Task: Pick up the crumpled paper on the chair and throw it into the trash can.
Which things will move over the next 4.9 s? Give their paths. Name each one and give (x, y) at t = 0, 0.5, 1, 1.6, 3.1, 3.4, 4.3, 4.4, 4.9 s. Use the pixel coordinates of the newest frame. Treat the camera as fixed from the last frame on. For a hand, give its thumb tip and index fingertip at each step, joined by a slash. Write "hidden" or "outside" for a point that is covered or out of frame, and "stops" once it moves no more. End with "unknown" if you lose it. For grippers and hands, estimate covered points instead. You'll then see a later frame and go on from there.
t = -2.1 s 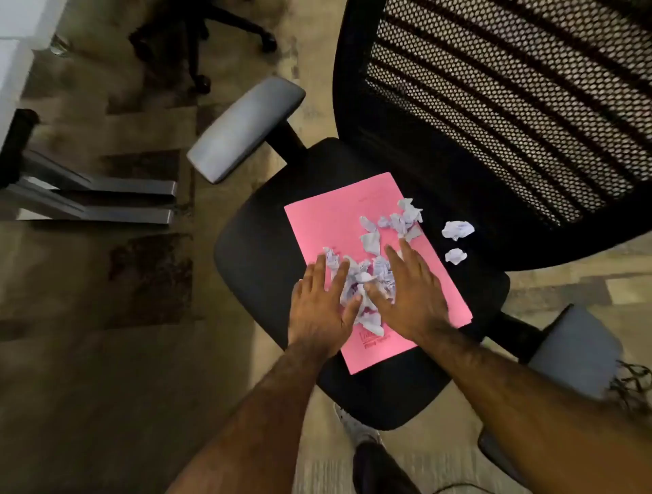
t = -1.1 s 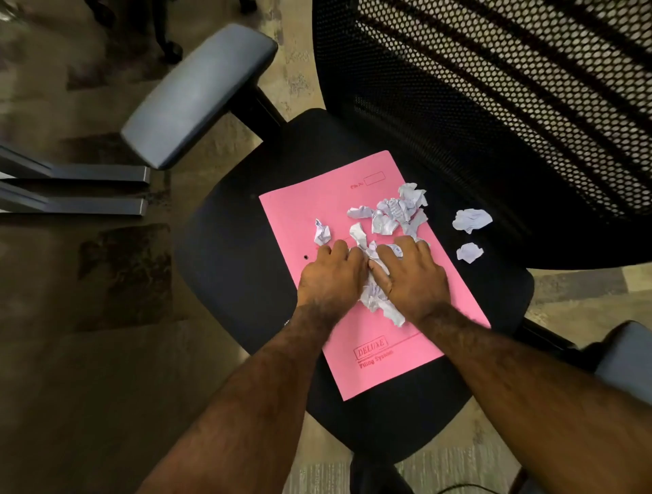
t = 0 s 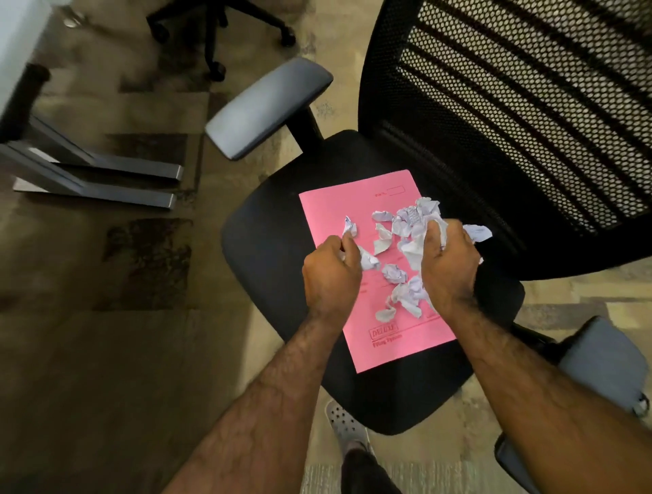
crumpled white paper scraps: (359, 260) (209, 353) outside outside hidden hidden hidden hidden hidden
large wad of crumpled white paper: (422, 244) (266, 316) outside outside hidden hidden hidden hidden hidden
small crumpled white paper: (349, 226) (349, 226) (349, 226) (349, 226) (349, 226) (349, 226) (349, 226) (349, 226) (356, 238)
crumpled white paper pieces: (402, 292) (402, 292) (402, 292) (402, 292) (402, 292) (402, 292) (402, 292) (402, 292) (382, 274)
left hand: (347, 234)/(350, 260) (183, 328)/(191, 370) outside outside outside outside (325, 322)/(322, 291) (321, 316)/(319, 296) (357, 246)/(357, 229)
right hand: (433, 224)/(433, 229) (265, 282)/(276, 283) outside outside outside outside (384, 308)/(434, 285) (382, 307)/(432, 282) (365, 292)/(379, 269)

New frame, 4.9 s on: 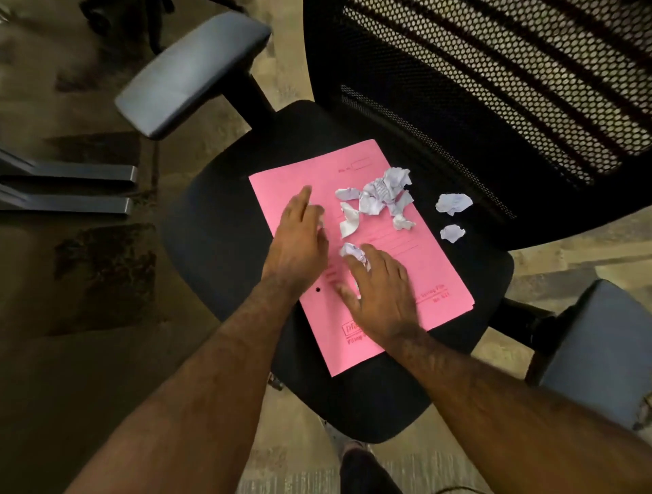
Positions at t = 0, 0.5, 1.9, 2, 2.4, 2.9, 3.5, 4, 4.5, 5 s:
small crumpled white paper: (320, 220) hidden outside outside outside hidden hidden hidden hidden hidden
crumpled white paper pieces: (356, 259) hidden outside outside outside hidden hidden hidden hidden hidden
left hand: (321, 230)/(320, 210) (334, 231)/(320, 229) outside outside outside outside outside outside (160, 432)/(146, 359) (364, 262)/(341, 214)
right hand: (336, 282)/(351, 254) (348, 261)/(353, 261) outside outside outside outside outside outside (190, 382)/(233, 304) (415, 230)/(441, 201)

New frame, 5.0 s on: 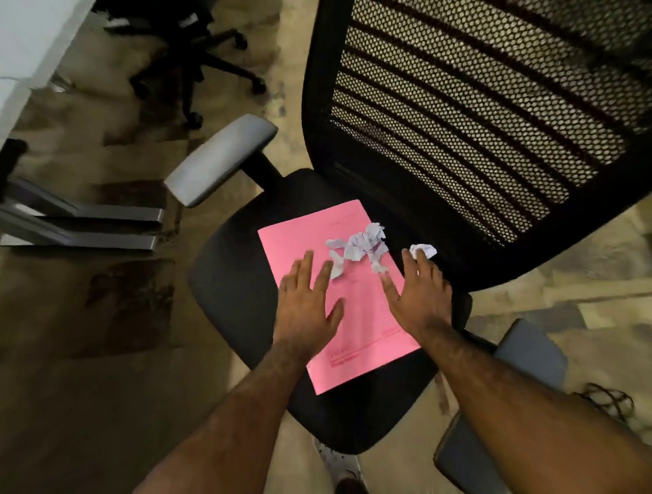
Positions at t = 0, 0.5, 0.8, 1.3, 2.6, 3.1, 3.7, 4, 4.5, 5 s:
cluster of crumpled white paper: (360, 247) (374, 244) (366, 249) (349, 254) outside outside hidden hidden hidden hidden
pair of crumpled white paper balls: (423, 252) (419, 251) hidden hidden hidden outside hidden hidden hidden hidden
left hand: (343, 299)/(326, 261) (391, 266)/(383, 229) (375, 259)/(367, 246) (353, 241)/(347, 250) outside outside outside outside outside outside
right hand: (384, 275)/(407, 251) (394, 260)/(412, 243) (398, 249)/(409, 252) (372, 232)/(376, 235) outside outside outside outside outside outside/(138, 462)

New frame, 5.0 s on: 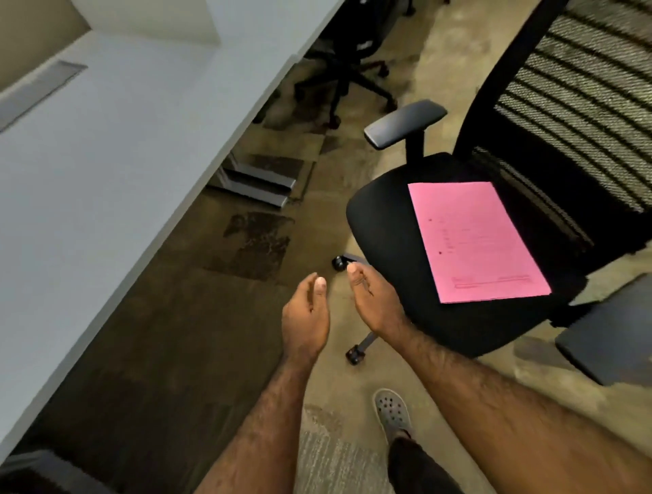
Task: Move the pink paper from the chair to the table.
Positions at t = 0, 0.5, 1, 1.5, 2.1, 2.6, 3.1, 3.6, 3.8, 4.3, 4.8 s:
pink paper folder: (474, 239) (474, 239) (465, 244) (428, 223) (70, 242) outside outside outside outside outside outside
left hand: (318, 281)/(316, 274) (433, 249)/(417, 241) (432, 266)/(423, 244) (389, 251)/(395, 220) outside outside outside outside outside outside outside
right hand: (348, 264)/(347, 267) (497, 246)/(517, 239) (516, 269)/(529, 276) (489, 257)/(496, 246) (154, 216)/(162, 201) outside outside outside outside outside outside

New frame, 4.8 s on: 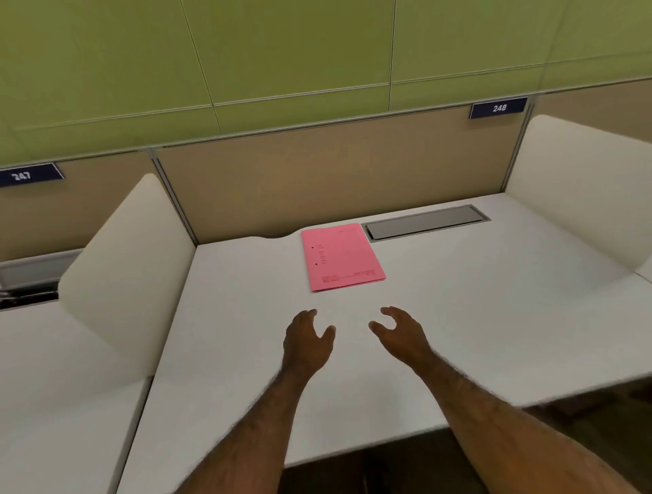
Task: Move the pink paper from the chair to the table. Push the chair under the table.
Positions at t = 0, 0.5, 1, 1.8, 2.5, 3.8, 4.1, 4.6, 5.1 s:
left hand: (332, 327)/(312, 313) (373, 453)/(352, 415) outside unknown
right hand: (371, 323)/(382, 311) (442, 479)/(460, 445) outside unknown

